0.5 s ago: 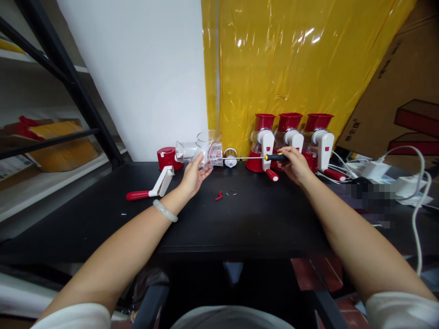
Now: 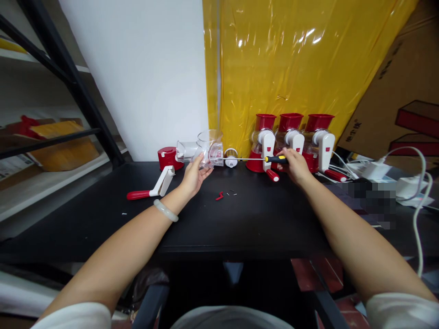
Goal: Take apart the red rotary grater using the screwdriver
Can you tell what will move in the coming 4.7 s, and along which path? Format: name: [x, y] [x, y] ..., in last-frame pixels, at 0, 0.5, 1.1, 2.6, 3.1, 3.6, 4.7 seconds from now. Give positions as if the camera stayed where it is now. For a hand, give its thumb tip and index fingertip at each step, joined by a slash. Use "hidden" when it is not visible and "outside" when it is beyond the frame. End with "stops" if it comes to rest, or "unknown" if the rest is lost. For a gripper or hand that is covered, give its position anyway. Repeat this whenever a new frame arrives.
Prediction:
right hand: [283, 147]/[280, 156] [284, 147]/[286, 153] [285, 147]/[288, 152] unknown

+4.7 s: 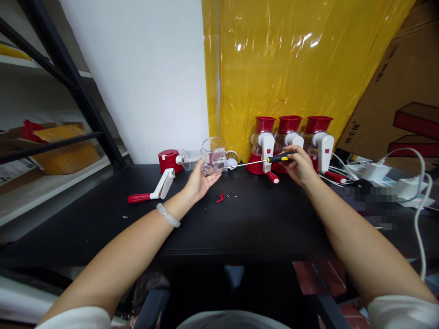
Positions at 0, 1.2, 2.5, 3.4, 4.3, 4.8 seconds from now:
right hand: [286, 154]/[286, 150] [281, 151]/[279, 155] [284, 149]/[279, 158] [283, 157]/[281, 156] [282, 153]/[280, 157] [279, 155]/[282, 151]

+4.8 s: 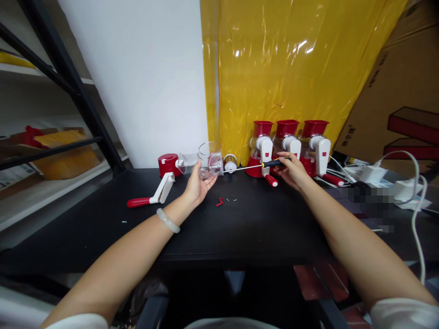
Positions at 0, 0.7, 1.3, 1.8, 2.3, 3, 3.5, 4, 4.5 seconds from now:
clear plastic grater housing: [204, 161] [203, 161] [204, 159] [205, 158] [205, 160] [210, 165] [217, 174] [219, 176] [220, 176]
black and yellow screwdriver: [263, 164] [263, 165] [266, 163] [270, 161] [268, 163] [271, 161] [273, 162] stops
left hand: [201, 161]/[207, 164] [201, 160]/[207, 164] [183, 159]/[205, 161] [191, 152]/[199, 153] [180, 153]/[195, 154] [199, 157]/[197, 161] [206, 165]/[202, 167] [208, 167]/[204, 171] [206, 168]/[204, 175]
right hand: [278, 158]/[280, 155] [281, 154]/[279, 160] [280, 156]/[281, 157] [286, 155]/[288, 156] [283, 156]/[287, 157] [286, 156]/[290, 157] [289, 155]/[293, 156] [292, 150]/[292, 157] [298, 147]/[294, 155]

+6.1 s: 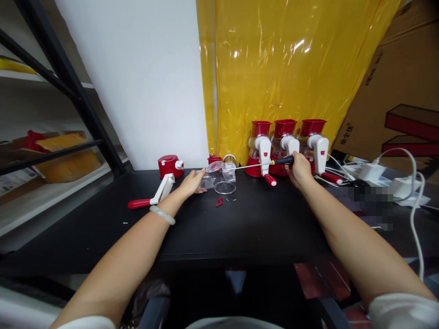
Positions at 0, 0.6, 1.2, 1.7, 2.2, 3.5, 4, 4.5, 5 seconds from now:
right hand: [292, 149]/[292, 155] [289, 150]/[288, 152] [286, 149]/[289, 155] [291, 157]/[290, 152] [286, 153]/[288, 155] [288, 159]/[289, 153] [286, 150]/[288, 154] [292, 148]/[285, 154] [288, 155]/[288, 154]

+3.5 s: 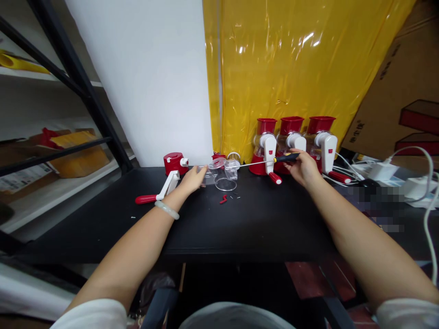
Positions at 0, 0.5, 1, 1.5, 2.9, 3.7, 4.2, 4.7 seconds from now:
right hand: [293, 157]/[294, 151] [292, 148]/[294, 152] [298, 146]/[291, 152] [293, 153]/[293, 153] [294, 149]/[295, 153] [295, 159]/[298, 152] unknown

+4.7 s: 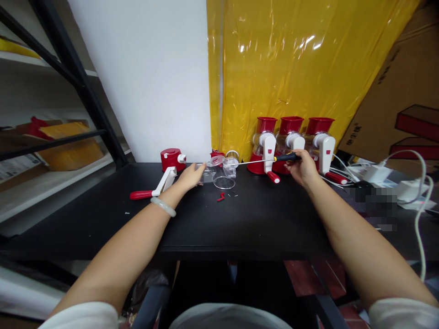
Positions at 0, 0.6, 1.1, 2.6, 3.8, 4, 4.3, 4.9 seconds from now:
right hand: [296, 153]/[296, 152] [306, 142]/[296, 151] [295, 149]/[297, 152] [296, 144]/[297, 150] [303, 144]/[298, 151] unknown

